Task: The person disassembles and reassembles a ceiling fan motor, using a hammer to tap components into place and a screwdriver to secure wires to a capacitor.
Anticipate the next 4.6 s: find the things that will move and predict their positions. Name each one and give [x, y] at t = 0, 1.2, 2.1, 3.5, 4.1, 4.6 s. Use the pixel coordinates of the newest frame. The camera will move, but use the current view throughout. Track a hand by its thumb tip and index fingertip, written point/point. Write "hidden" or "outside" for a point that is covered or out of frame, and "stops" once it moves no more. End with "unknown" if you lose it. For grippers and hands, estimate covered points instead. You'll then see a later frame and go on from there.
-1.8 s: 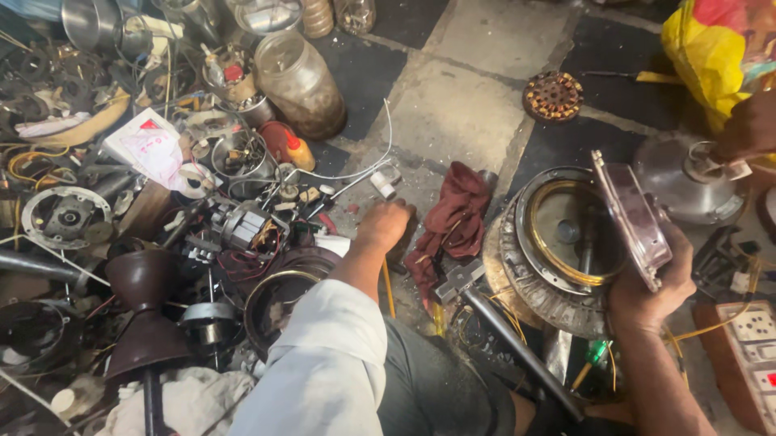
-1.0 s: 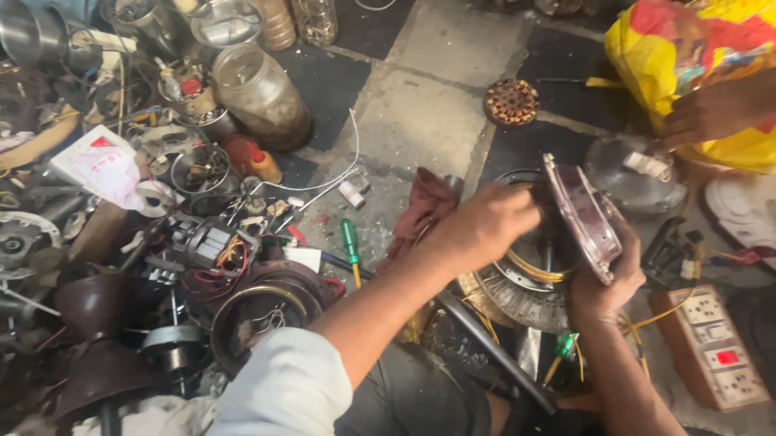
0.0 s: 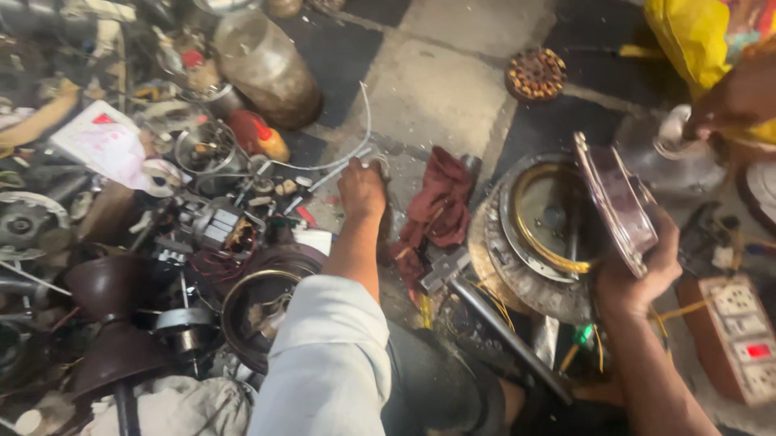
maroon fan motor cover: [616, 203] [625, 201] [549, 214] [594, 204] [568, 212] [401, 88]
motor housing half with gold ring: [552, 220] [567, 221] [539, 256] [534, 230] [552, 247] [415, 138]
small loose capacitor: [375, 163] [551, 213] hidden hidden hidden hidden
round beige fan grille: [540, 279] [540, 279] [540, 279] [540, 279] [540, 279] [592, 235]
left hand: [382, 178]/[375, 166] [526, 195]/[503, 173] [517, 199]/[495, 175] [343, 210]/[335, 200] [520, 202]/[497, 189] [317, 110]/[332, 106]
right hand: [624, 225]/[646, 214] [641, 215]/[663, 195] [557, 287]/[605, 190] [589, 275]/[648, 199] [639, 210]/[623, 211] [591, 186]/[579, 183]

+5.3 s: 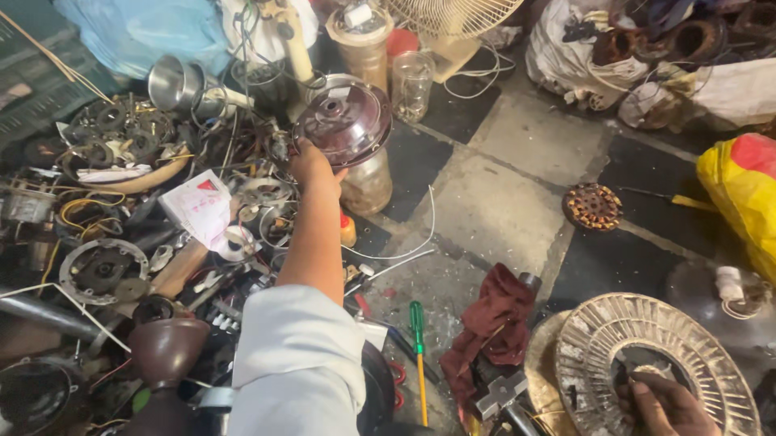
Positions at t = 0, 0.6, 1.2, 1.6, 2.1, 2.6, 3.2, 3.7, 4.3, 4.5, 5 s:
maroon fan motor cover: [342, 119] [368, 151] stops
motor housing half with gold ring: [354, 143] [373, 166] stops
silver ceiling fan motor: [725, 309] [725, 309] [767, 335] [753, 318] [768, 337] outside [693, 421] [714, 418] stops
white wired motor capacitor: [729, 286] [729, 286] [741, 300] [764, 308] outside outside [723, 388] [758, 395] stops
round beige fan grille: [655, 381] [663, 409] [635, 397] [650, 407] [647, 408] [643, 417] outside stops
metal hammer with dark handle: [519, 415] [519, 415] [519, 415] [519, 415] [519, 415] [519, 415] [519, 415] outside outside outside outside
dark red cloth rag: [491, 329] [491, 329] [461, 305] [458, 337] stops
left hand: [302, 138]/[306, 145] [459, 256]/[459, 262] [498, 364]/[488, 332] [606, 373]/[577, 328] [604, 376]/[575, 331] [608, 386]/[577, 338] [631, 412]/[607, 344] [491, 430]/[480, 409] outside/[454, 413] outside/[450, 416] [570, 432]/[583, 417]
right hand: [641, 387]/[639, 381] [715, 434]/[726, 427] [764, 349]/outside [768, 294]/outside outside outside outside outside outside outside outside

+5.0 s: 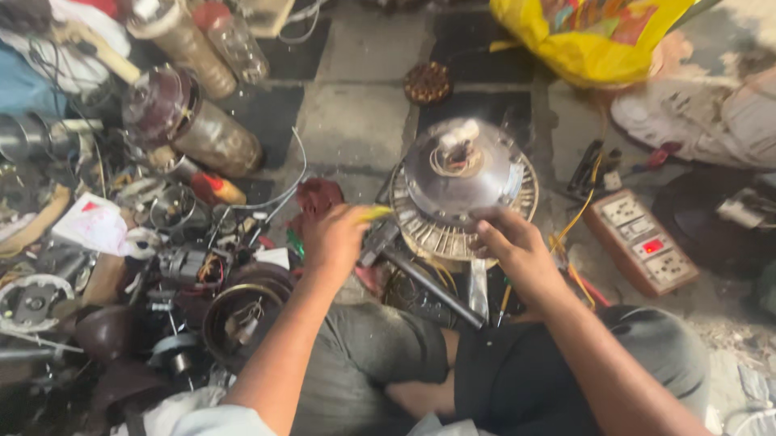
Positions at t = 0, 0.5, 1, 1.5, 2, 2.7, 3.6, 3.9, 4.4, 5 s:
silver ceiling fan motor: [463, 173] [463, 173] [458, 175] [456, 176] [454, 174] [454, 175] [454, 175] [454, 176] [445, 182] [445, 177]
white wired motor capacitor: [458, 136] [458, 136] [448, 137] [445, 136] [442, 135] [443, 138] [441, 138] [443, 139] [434, 141] [434, 135]
small yellow screwdriver: [375, 213] [470, 189] [486, 182] [479, 188] [470, 174] [471, 183] [470, 183] [473, 182] [458, 170] [466, 173]
left hand: [364, 229]/[369, 215] [470, 203]/[461, 178] [453, 168]/[442, 159] [441, 162]/[441, 160] [447, 165]/[440, 160] [450, 171]/[439, 166] [447, 167]/[439, 166] [450, 169]/[441, 166] [442, 172]/[435, 168] [445, 164]/[436, 165]
right hand: [483, 226]/[473, 221] [481, 212]/[483, 210] [494, 193]/[494, 183] [487, 200]/[489, 193] [479, 199]/[477, 177] [478, 189]/[479, 181] [478, 199]/[478, 190] [480, 196]/[483, 181] [474, 191]/[474, 175] [479, 187]/[486, 175]

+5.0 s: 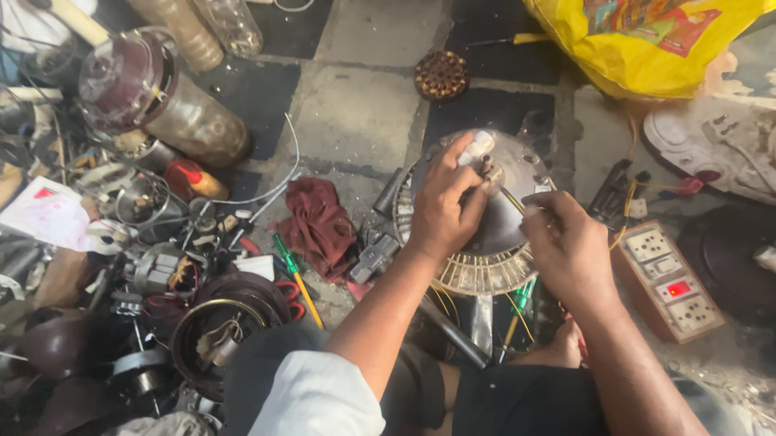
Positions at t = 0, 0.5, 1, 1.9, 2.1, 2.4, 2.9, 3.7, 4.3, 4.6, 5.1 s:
small yellow screwdriver: [517, 203] [518, 209] [521, 213] [522, 215] [518, 216] [521, 212] [530, 220] [531, 213] [524, 215] [525, 219] [525, 207]

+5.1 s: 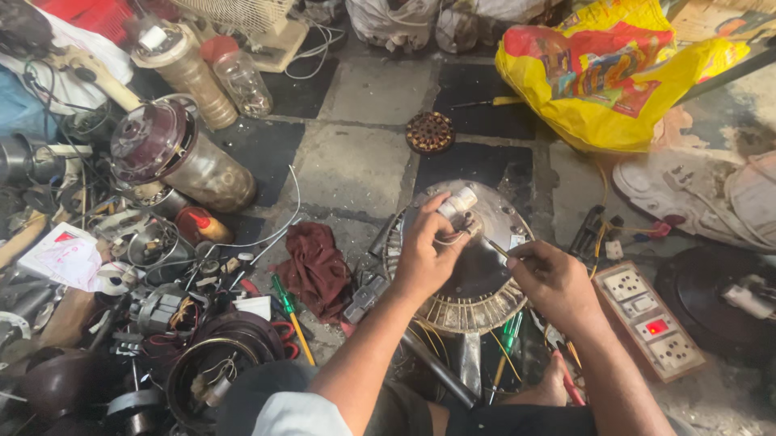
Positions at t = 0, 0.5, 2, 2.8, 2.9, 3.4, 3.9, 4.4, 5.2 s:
silver ceiling fan motor: [466, 240] [465, 243] [467, 242] [468, 244] [467, 245] [465, 244] [465, 250] [460, 249] [430, 253]
white wired motor capacitor: [457, 202] [458, 204] [461, 206] [461, 207] [461, 208] [459, 206] [460, 207] [458, 208] [433, 223]
small yellow screwdriver: [503, 253] [499, 259] [498, 267] [499, 268] [496, 266] [494, 265] [511, 189] [538, 267] [479, 266]
left hand: [465, 234]/[447, 231] [457, 233]/[453, 231] [458, 232]/[459, 218] [457, 234]/[457, 220] [458, 234]/[457, 223] [456, 234]/[455, 221] [469, 254]/[460, 224] [467, 258]/[452, 236] [414, 284]/[424, 274]
right hand: [510, 266]/[514, 257] [502, 269]/[506, 261] [497, 273]/[501, 262] [498, 271]/[502, 258] [502, 269]/[504, 258] [492, 270]/[502, 255] [518, 182]/[502, 174] [531, 275]/[527, 277] [456, 269]/[470, 273]

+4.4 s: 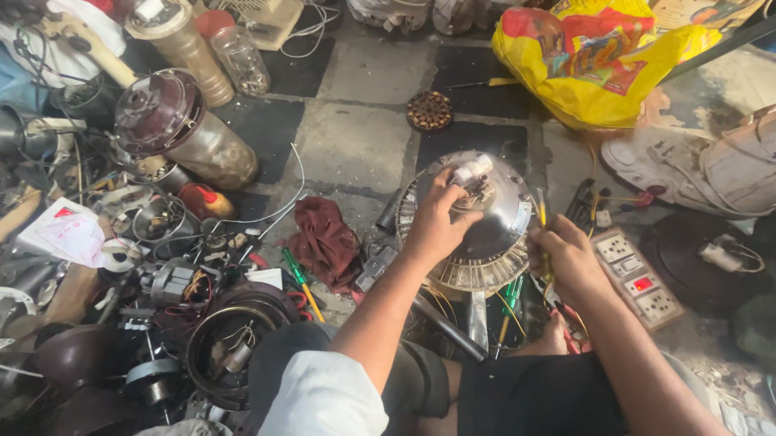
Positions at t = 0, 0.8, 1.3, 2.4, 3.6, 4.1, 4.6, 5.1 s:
silver ceiling fan motor: [474, 206] [444, 205] [445, 203] stops
white wired motor capacitor: [472, 170] [451, 180] [455, 179] [459, 178] [456, 181] [454, 175] [462, 178] [461, 184]
small yellow screwdriver: [542, 222] [488, 224] [491, 225] [496, 216] [499, 208] [522, 218] [479, 222] [487, 225]
left hand: [479, 215]/[465, 195] [433, 237]/[443, 227] [445, 212]/[444, 205] [447, 219]/[452, 213] [441, 220]/[454, 209] [444, 219]/[438, 213] [438, 222]/[436, 217] [442, 225]/[435, 217]
right hand: [536, 229]/[532, 232] [468, 226]/[478, 231] [468, 225]/[464, 231] [465, 217]/[467, 222] [472, 211]/[474, 216] [490, 221]/[500, 206] [457, 215]/[451, 235] [463, 232]/[463, 223]

